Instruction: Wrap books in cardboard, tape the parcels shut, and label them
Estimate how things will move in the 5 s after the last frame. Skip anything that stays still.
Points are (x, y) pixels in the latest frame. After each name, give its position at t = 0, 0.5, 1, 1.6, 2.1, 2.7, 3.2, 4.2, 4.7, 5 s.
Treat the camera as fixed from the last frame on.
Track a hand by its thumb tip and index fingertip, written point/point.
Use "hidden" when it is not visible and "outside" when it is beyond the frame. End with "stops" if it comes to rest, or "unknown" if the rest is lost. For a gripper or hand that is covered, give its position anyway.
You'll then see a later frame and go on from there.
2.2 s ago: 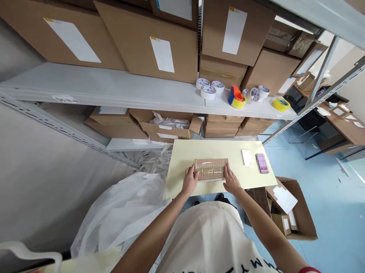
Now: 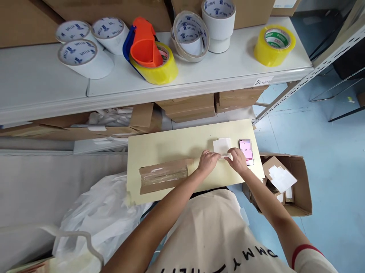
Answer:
white adhesive label: (222, 148) (207, 141) (210, 147) (197, 144) (189, 164) (121, 221) (117, 250) (148, 200) (161, 175) (161, 167)
label backing paper: hidden hidden hidden hidden hidden hidden hidden (115, 198) (91, 203) (50, 171)
left hand: (217, 157)/(220, 160) (197, 139)/(195, 134) (214, 144)/(214, 150) (196, 131)/(195, 135) (171, 188)/(177, 181) (111, 255)/(132, 235) (105, 271)/(121, 264) (123, 213)/(126, 218) (55, 211)/(65, 213) (54, 175)/(61, 176)
right hand: (224, 156)/(225, 152) (221, 146)/(221, 152) (217, 150)/(214, 153) (215, 148)/(224, 135) (195, 173)/(209, 156) (120, 252)/(115, 248) outside/(115, 260) (155, 201)/(163, 202) (172, 178)/(179, 182) (164, 182)/(171, 183)

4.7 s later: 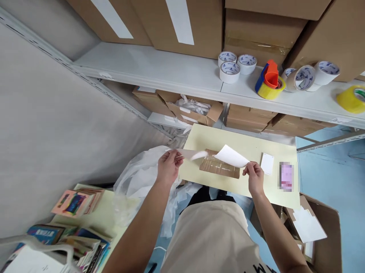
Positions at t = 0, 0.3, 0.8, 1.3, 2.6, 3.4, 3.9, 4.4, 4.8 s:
white adhesive label: (232, 157) (233, 151) (222, 157) (219, 161) (220, 167) stops
label backing paper: (191, 155) (175, 125) (186, 102) hidden hidden hidden hidden hidden hidden
left hand: (179, 149)/(177, 153) (176, 128)/(175, 131) (195, 110)/(196, 101) (218, 177)/(220, 167) (210, 159)/(205, 153) (211, 157)/(206, 151) (211, 158)/(208, 152) (212, 178)/(216, 163) (216, 169)/(218, 158)
right hand: (249, 161)/(247, 167) (243, 161)/(241, 165) (231, 170)/(229, 175) (218, 167)/(216, 167) (230, 166)/(230, 165) (229, 164)/(228, 163) (232, 165)/(233, 162) (223, 180)/(226, 166) (224, 174)/(226, 161)

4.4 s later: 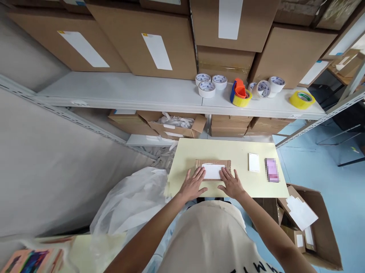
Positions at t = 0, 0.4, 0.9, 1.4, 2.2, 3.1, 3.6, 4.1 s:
taped cardboard parcel: (213, 170) (213, 170) (211, 169) (215, 176) (263, 219) (285, 223) (285, 223) hidden
white adhesive label: (213, 171) (213, 171) (211, 171) (215, 177) (257, 222) (282, 221) (282, 221) hidden
left hand: (206, 187)/(208, 171) (209, 177)/(208, 166) (203, 173)/(193, 165) (205, 175)/(200, 170) (272, 212)/(267, 202) (299, 220)/(291, 211) (266, 215)/(258, 205) (191, 247)/(191, 234)
right hand: (217, 185)/(218, 172) (217, 179)/(217, 167) (220, 175)/(231, 163) (226, 184)/(234, 177) (297, 256)/(303, 252) (318, 249)/(332, 250) (294, 213)/(294, 203) (216, 237)/(214, 224)

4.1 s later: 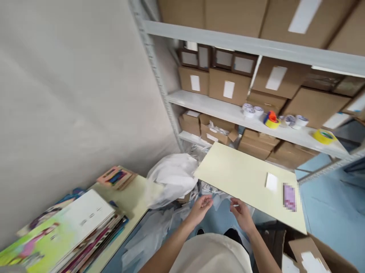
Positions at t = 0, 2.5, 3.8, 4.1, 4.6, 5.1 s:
small pink book: (112, 177) (115, 181) (182, 177) (209, 173) (237, 160) (239, 156)
right hand: (231, 204)/(229, 200) (129, 181)/(131, 180) (192, 174)/(197, 170) (220, 161)/(221, 161) (246, 153)/(244, 155) (248, 149)/(246, 150)

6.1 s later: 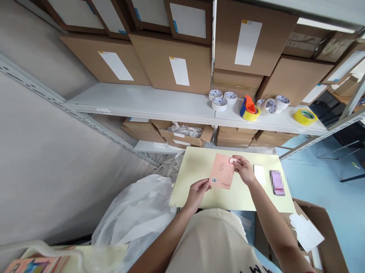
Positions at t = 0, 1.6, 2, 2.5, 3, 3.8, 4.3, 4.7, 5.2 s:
small pink book: (222, 171) (233, 179) (237, 177) (242, 180) (235, 180) (196, 176) (193, 177) (194, 165) (194, 161)
left hand: (211, 183)/(211, 180) (224, 184)/(223, 187) (229, 184)/(228, 183) (236, 184)/(231, 182) (229, 185)/(226, 184) (191, 187)/(190, 179) (188, 188)/(188, 184) (188, 176)/(189, 172) (189, 171)/(189, 167)
right hand: (233, 161)/(232, 158) (238, 164)/(237, 159) (247, 181)/(242, 175) (253, 182)/(247, 177) (246, 183)/(242, 176) (202, 183)/(204, 175) (197, 189)/(202, 181) (196, 178)/(200, 170) (196, 173)/(199, 165)

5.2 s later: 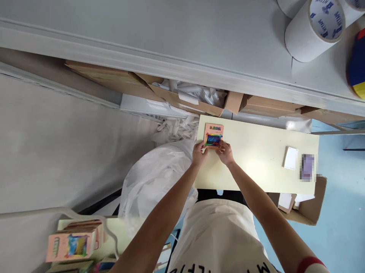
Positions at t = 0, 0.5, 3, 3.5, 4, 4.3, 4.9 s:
orange and blue tape dispenser with yellow tape: (358, 67) (358, 67) (285, 161) (278, 155) stops
left hand: (207, 148)/(206, 142) (207, 153)/(205, 145) (285, 166)/(275, 158) (276, 157)/(270, 153) (279, 159)/(274, 155) (276, 169)/(267, 165) (249, 194)/(240, 187)
right hand: (216, 151)/(218, 140) (218, 161)/(224, 146) (293, 171)/(286, 162) (281, 165)/(278, 157) (276, 165)/(276, 156) (280, 171)/(282, 160) (266, 182)/(262, 173)

